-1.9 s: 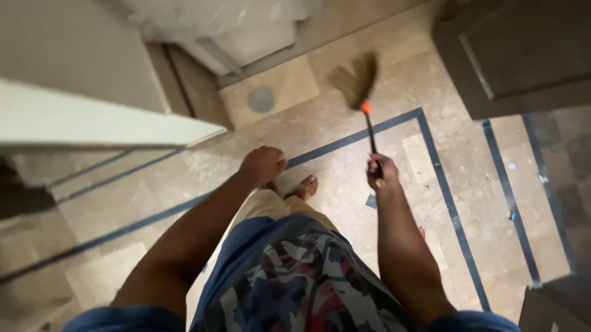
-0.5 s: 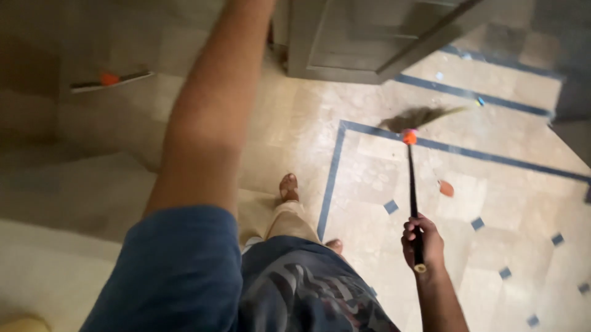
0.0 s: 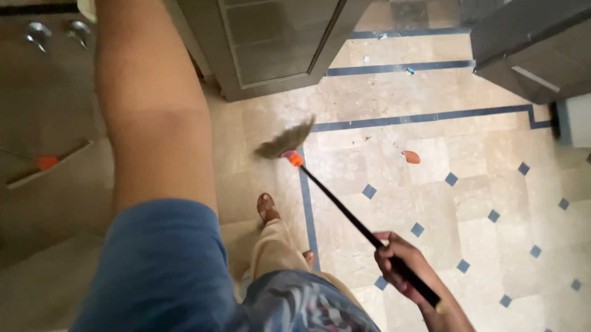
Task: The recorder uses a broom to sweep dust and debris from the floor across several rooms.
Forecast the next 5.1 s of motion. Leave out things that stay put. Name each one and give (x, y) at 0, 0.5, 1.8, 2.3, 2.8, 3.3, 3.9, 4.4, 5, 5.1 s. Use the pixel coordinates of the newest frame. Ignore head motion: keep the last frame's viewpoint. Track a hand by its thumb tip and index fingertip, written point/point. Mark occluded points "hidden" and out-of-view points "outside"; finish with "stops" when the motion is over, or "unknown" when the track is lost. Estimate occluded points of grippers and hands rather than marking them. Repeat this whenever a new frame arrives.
grass broom with black handle and orange collar: (301, 166) (286, 237) (324, 119) (290, 168) (377, 207) (358, 169) (402, 83) (433, 7) (533, 95) (524, 134)
dark grey panelled door with metal handle: (299, 55) (305, 76) (433, 66) (447, 79) (343, 97) (282, 31) outside outside stops
right hand: (385, 247)/(376, 238) (379, 302)/(366, 288) (328, 188)/(329, 178) (351, 249)/(345, 236) (409, 274)/(406, 259) (422, 211)/(419, 207) (466, 142)/(459, 131) (452, 65)/(450, 58) (499, 152)/(500, 155) (485, 172)/(486, 177)

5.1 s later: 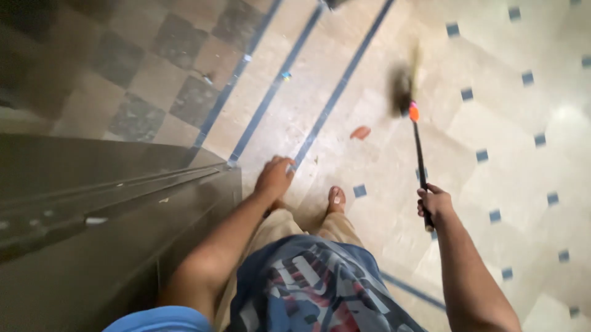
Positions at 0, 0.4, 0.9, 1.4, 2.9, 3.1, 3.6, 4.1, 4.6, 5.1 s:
grass broom with black handle and orange collar: (415, 120) (309, 147) (260, 108) (339, 199) (226, 98) (317, 77) (327, 93) (318, 11) (389, 15) outside
left hand: (292, 171)/(293, 163) (268, 181)/(271, 176) (265, 182)/(266, 177) (276, 186)/(277, 184) (242, 163)/(243, 163) (249, 156)/(250, 156) (277, 142)/(279, 140) (317, 88)/(317, 91) (314, 69)/(315, 71) (235, 57)/(236, 60)
right hand: (416, 192)/(421, 186) (323, 196)/(322, 194) (333, 195)/(328, 184) (358, 244)/(358, 241) (305, 172)/(301, 162) (377, 175)/(373, 161) (353, 150)/(349, 144) (424, 75)/(410, 70) (415, 72)/(410, 67) (332, 47)/(326, 36)

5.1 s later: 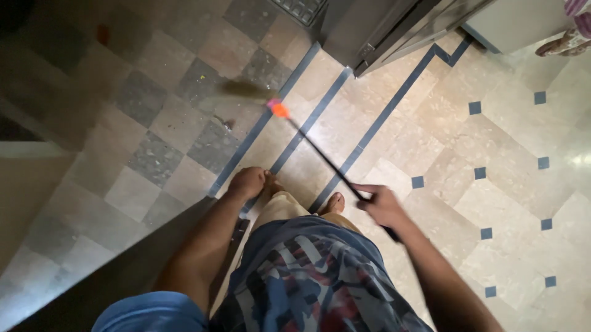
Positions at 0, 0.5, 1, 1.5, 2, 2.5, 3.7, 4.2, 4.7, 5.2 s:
grass broom with black handle and orange collar: (286, 116) (303, 123) (355, 110) (286, 143) (456, 182) (286, 178) (210, 50) outside (209, 87) outside
left hand: (264, 177)/(263, 178) (252, 169)/(251, 170) (258, 168)/(258, 170) (296, 184)/(297, 185) (342, 200)/(341, 201) (305, 207)/(306, 207) (214, 168)/(214, 169) (212, 119)/(215, 123) (213, 94)/(218, 95) (194, 101)/(199, 104)
right hand: (359, 204)/(354, 186) (346, 182)/(345, 170) (362, 170)/(363, 164) (360, 206)/(354, 194) (471, 244)/(470, 234) (343, 217)/(337, 209) (290, 100)/(287, 89) outside (262, 68)/(265, 69) outside

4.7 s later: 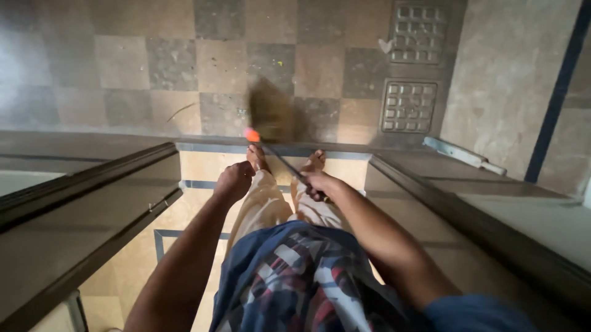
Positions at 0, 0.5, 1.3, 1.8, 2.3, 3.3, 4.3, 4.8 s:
grass broom with black handle and orange collar: (259, 141) (362, 87) (179, 91) (420, 51) (312, 56) (302, 53) (286, 24) outside
left hand: (249, 174)/(252, 175) (230, 162)/(232, 164) (192, 150)/(197, 152) (227, 110)/(234, 111) (313, 81)/(313, 83) (317, 69)/(318, 68) (253, 71)/(259, 69) (214, 49)/(223, 48)
right hand: (305, 179)/(306, 184) (429, 177)/(427, 162) (259, 153)/(257, 143) (431, 126)/(432, 122) (378, 114)/(373, 109) (362, 125)/(360, 113) (332, 89)/(329, 84) (359, 8)/(360, 2)

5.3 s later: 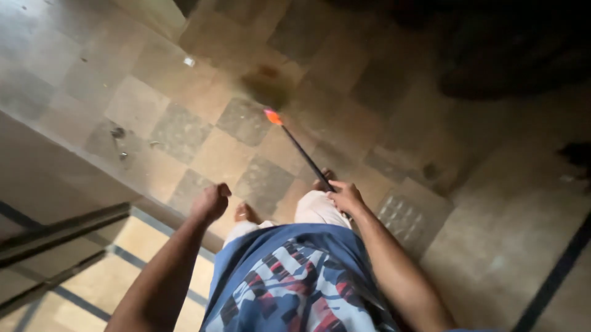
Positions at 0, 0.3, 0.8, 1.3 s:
grass broom with black handle and orange collar: (280, 124) (385, 75) (388, 34) (334, 50)
left hand: (221, 199)/(230, 194) (293, 162)/(300, 156) (297, 176)/(302, 171) (289, 158)/(295, 155)
right hand: (332, 195)/(333, 182) (420, 178)/(424, 165) (394, 93)/(398, 87) (389, 138)/(391, 122)

